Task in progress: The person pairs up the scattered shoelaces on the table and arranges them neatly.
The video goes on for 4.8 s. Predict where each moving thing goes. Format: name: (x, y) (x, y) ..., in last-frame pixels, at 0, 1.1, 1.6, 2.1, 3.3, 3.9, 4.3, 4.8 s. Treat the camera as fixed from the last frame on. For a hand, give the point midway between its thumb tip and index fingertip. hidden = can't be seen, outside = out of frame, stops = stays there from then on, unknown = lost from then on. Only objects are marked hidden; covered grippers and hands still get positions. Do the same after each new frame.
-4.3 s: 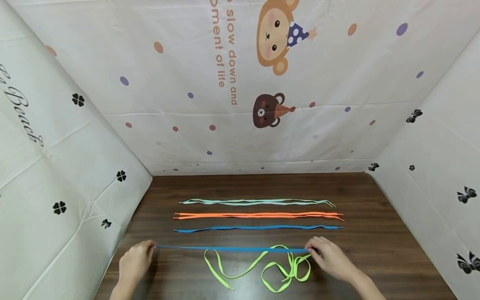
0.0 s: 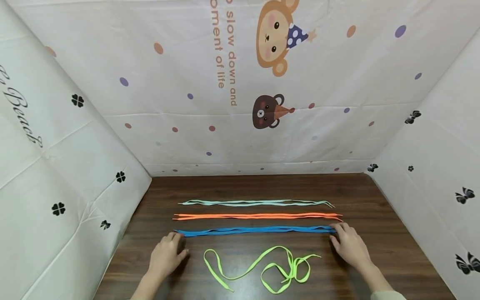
left hand: (185, 247) (223, 291) (214, 290) (205, 287) (190, 273) (178, 268) (172, 267) (166, 266)
right hand: (334, 235) (318, 249) (317, 250) (314, 254) (314, 261) (293, 254) (280, 255) (291, 251)

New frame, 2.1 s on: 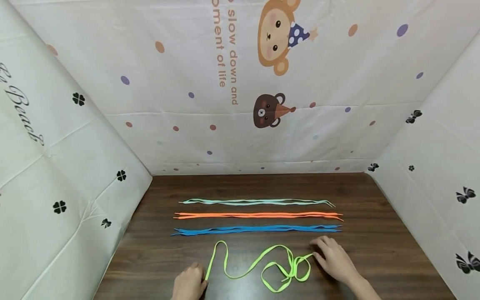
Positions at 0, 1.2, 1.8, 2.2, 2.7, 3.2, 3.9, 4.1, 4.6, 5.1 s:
neon green shoelace: (248, 270) (251, 274) (250, 275) (249, 275) (248, 268) (250, 244) (254, 247) stops
left hand: (206, 286) (191, 272) (179, 267) (173, 266) (167, 265) (164, 256) (170, 254) stops
right hand: (315, 253) (314, 260) (293, 253) (280, 254) (291, 250) (313, 246) (337, 245) (342, 245) stops

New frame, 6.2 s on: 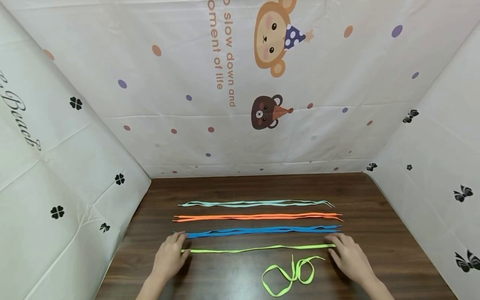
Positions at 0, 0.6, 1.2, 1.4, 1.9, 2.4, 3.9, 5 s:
neon green shoelace: (290, 280) (290, 280) (290, 280) (290, 280) (292, 278) (289, 273) (261, 259) (257, 254)
left hand: (189, 246) (235, 256) (270, 277) (281, 283) (287, 296) (278, 284) (190, 269) (167, 260)
right hand: (330, 248) (315, 262) (318, 260) (318, 259) (319, 259) (321, 258) (349, 255) (352, 253)

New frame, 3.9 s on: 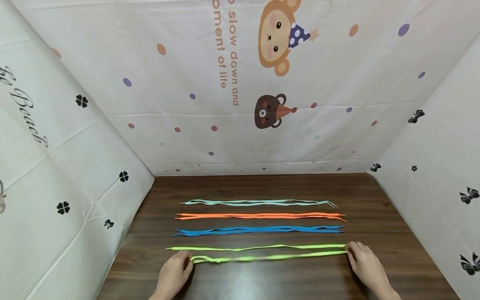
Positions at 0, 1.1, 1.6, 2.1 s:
left hand: (192, 267) (170, 257) stops

